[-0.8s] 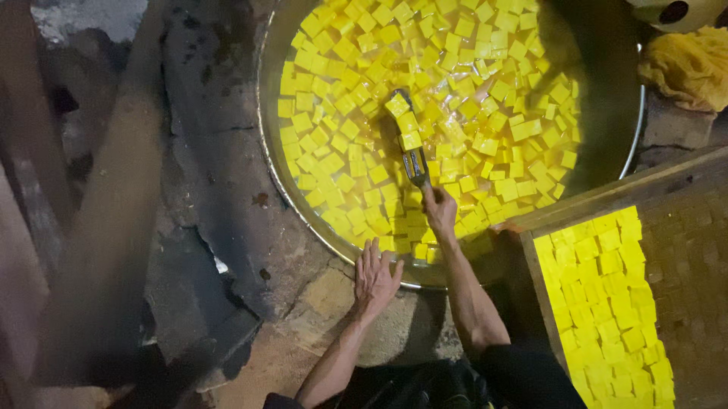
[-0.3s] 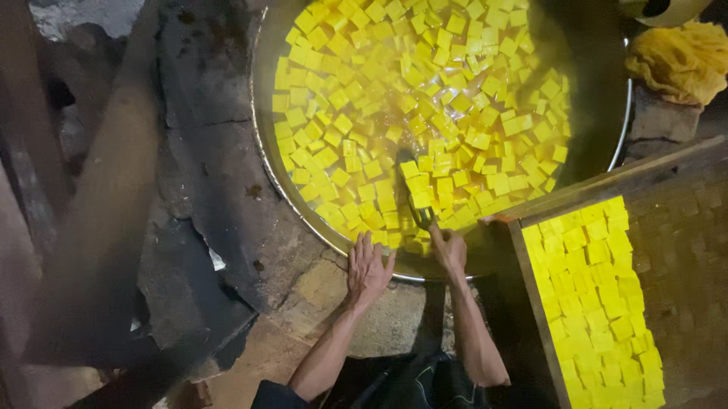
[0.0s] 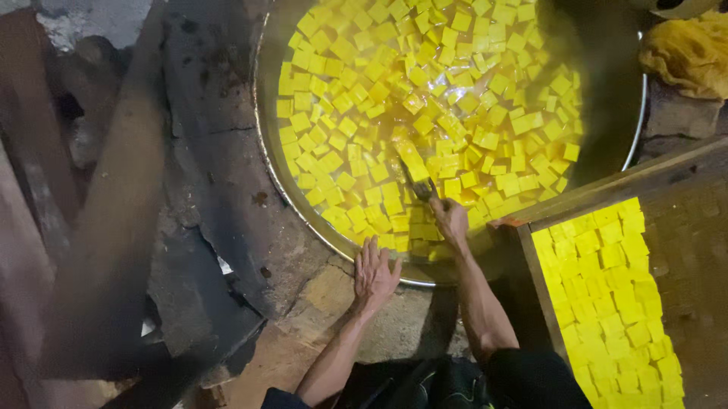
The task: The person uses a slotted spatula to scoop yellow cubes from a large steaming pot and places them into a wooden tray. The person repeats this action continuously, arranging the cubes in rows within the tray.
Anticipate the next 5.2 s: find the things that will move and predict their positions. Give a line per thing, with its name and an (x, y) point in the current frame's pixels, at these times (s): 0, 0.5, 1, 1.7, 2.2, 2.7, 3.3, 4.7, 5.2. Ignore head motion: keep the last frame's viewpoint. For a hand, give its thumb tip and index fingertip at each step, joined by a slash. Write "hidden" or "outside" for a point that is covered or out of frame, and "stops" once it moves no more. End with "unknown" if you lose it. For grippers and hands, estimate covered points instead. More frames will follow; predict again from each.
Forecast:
dark slotted spatula: (419, 182) (436, 136) (662, 294) (667, 305) (627, 216) (450, 215) (429, 177) (448, 194) (438, 163)
row of yellow tofu cubes: (412, 159) (437, 97) (685, 267) (670, 262) (677, 249) stops
row of yellow tofu cubes: hidden hidden hidden hidden hidden hidden hidden (445, 183) (433, 146)
left hand: (398, 260)/(384, 250) (394, 252)/(376, 236) (408, 237)/(401, 224) (654, 210)/(710, 198) (449, 217)/(452, 194) (409, 243)/(389, 226) (406, 248)/(390, 237) stops
right hand: (428, 194)/(434, 203) (458, 189)/(455, 186) (664, 344)/(667, 342) (651, 341)/(660, 345) (604, 282)/(603, 273) (463, 235)/(475, 235) (431, 187)/(435, 195) (454, 216)/(459, 222) (443, 181)/(453, 182)

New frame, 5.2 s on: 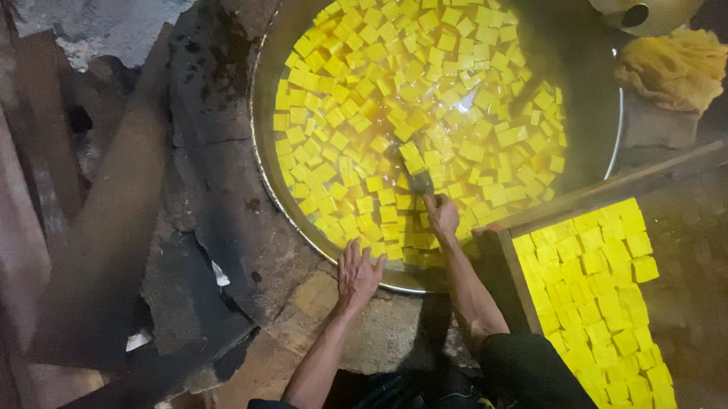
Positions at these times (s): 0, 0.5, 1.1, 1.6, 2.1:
dark slotted spatula: (416, 173) (400, 150) (572, 236) (623, 348) (624, 367)
row of yellow tofu cubes: (412, 157) (395, 122) (566, 194) (621, 306) (601, 344)
left hand: (383, 257)/(367, 248) (380, 257)/(364, 248) (374, 244)/(367, 232) (557, 243)/(562, 230) (603, 292)/(640, 286)
right hand: (421, 189)/(431, 192) (408, 168)/(412, 175) (583, 305)/(586, 299) (636, 398)/(646, 396) outside

